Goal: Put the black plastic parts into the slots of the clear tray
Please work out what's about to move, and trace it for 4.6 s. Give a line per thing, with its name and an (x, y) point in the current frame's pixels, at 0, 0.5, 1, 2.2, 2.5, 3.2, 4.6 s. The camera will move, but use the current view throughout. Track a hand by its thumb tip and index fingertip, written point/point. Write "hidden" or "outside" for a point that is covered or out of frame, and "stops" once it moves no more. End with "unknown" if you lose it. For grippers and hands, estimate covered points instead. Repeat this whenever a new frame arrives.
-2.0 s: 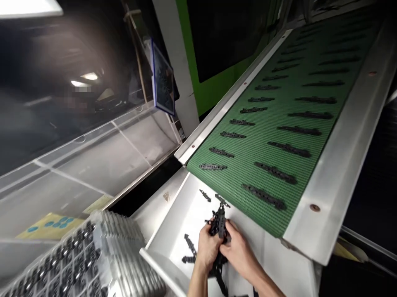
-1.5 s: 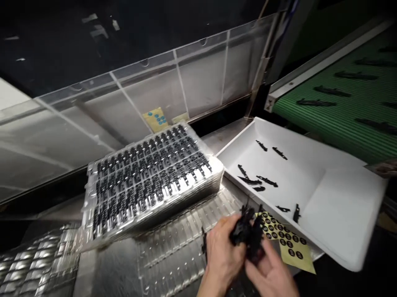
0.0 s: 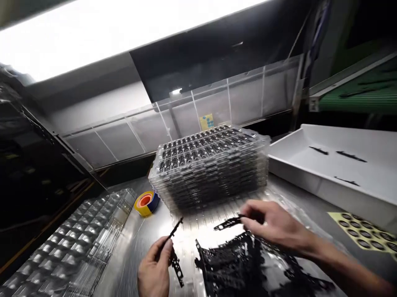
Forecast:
black plastic part: (174, 230) (172, 221) (169, 231) (179, 220) (179, 221) (179, 225) (179, 225)
black plastic part: (228, 223) (187, 225) stops
black plastic part: hidden hidden (198, 212) (196, 223) stops
black plastic part: hidden hidden hidden hidden hidden (200, 260) (199, 210)
black plastic part: hidden hidden hidden hidden hidden (232, 240) (211, 209)
left hand: (172, 240)/(168, 239) (169, 227)/(170, 231) (172, 228)/(172, 227) (177, 226)/(181, 223) (176, 226)/(180, 223) (192, 255)/(197, 259) (209, 223)/(209, 214)
right hand: (241, 220)/(244, 225) (189, 214)/(191, 216) (189, 210)/(188, 214) (192, 222)/(192, 222) (192, 225)/(193, 226) (237, 236)/(243, 246) (221, 211)/(215, 212)

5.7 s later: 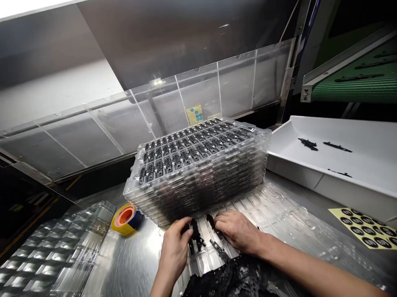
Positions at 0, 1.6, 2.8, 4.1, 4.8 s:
black plastic part: (212, 223) (204, 227) stops
black plastic part: hidden (229, 218) (219, 220) stops
black plastic part: hidden hidden (233, 264) (227, 217) (227, 217)
black plastic part: hidden hidden hidden (235, 244) (238, 217)
left hand: (189, 229)/(192, 221) (208, 255)/(207, 246) unknown
right hand: (221, 229)/(220, 236) (231, 220)/(225, 217) (242, 270)/(226, 254) (243, 244)/(235, 239) (228, 208)/(229, 204)

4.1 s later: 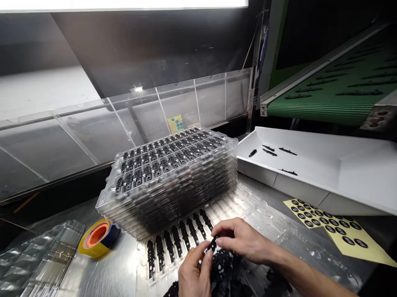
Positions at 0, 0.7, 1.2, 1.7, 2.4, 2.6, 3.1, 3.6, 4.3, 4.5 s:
black plastic part: (212, 244) (217, 219) (212, 237) (214, 242) (209, 217) (210, 212) (217, 219) (218, 223) (215, 216) (215, 216)
black plastic part: hidden hidden hidden (222, 247) (220, 215) stops
black plastic part: hidden hidden hidden hidden hidden hidden hidden (251, 244) (228, 207) (228, 209)
right hand: (219, 242)/(213, 239) (208, 211)/(209, 208) (217, 286)/(203, 269) (229, 251)/(222, 246) (219, 207)/(212, 205) (226, 213)/(221, 211) (243, 242)/(241, 238) (249, 252)/(247, 244) (233, 204)/(226, 207) (235, 210)/(229, 214)

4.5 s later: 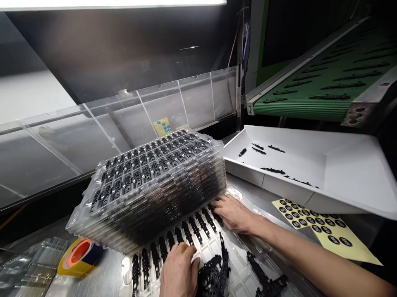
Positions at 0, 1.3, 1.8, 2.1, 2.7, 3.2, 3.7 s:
black plastic part: hidden (231, 206) (221, 206) (219, 206) (221, 210) stops
black plastic part: hidden hidden hidden hidden (235, 218) (223, 199) (225, 204)
right hand: (223, 214)/(217, 219) (220, 202)/(225, 202) (223, 208)/(218, 206) (219, 207)/(217, 207) (228, 207)/(232, 209) (224, 203)/(224, 202) (225, 214)/(221, 211)

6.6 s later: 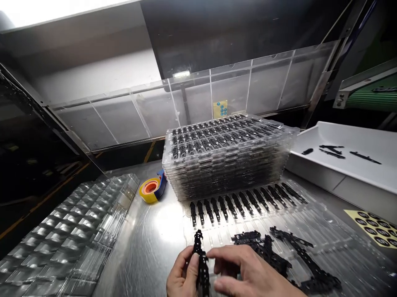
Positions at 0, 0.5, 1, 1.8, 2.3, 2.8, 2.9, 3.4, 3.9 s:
black plastic part: (198, 252) (198, 241) (197, 239) (196, 237) (198, 231) hidden hidden hidden (196, 231)
black plastic part: hidden (217, 266) (217, 266) (219, 264) (220, 242) (218, 236) (218, 236) (218, 240) (217, 240)
left hand: (198, 253)/(195, 249) (189, 254)/(193, 247) unknown
right hand: (217, 289)/(205, 263) (199, 239)/(196, 231) (209, 230)/(205, 228) (225, 281)/(217, 271) (229, 254)/(224, 258) (222, 253)/(220, 253) (222, 251)/(219, 253) (223, 254)/(222, 257) (224, 254)/(221, 257)

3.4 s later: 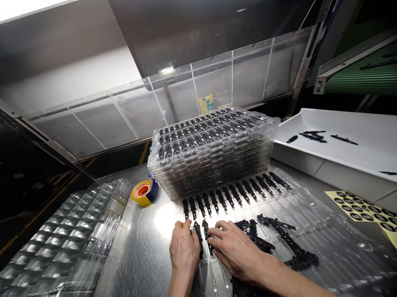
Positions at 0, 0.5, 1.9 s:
black plastic part: hidden (188, 229) (187, 237)
left hand: (190, 230)/(190, 221) (185, 227)/(187, 223) (181, 239)/(185, 233)
right hand: (214, 247)/(213, 251) (214, 247)/(212, 250) (242, 245)/(231, 239)

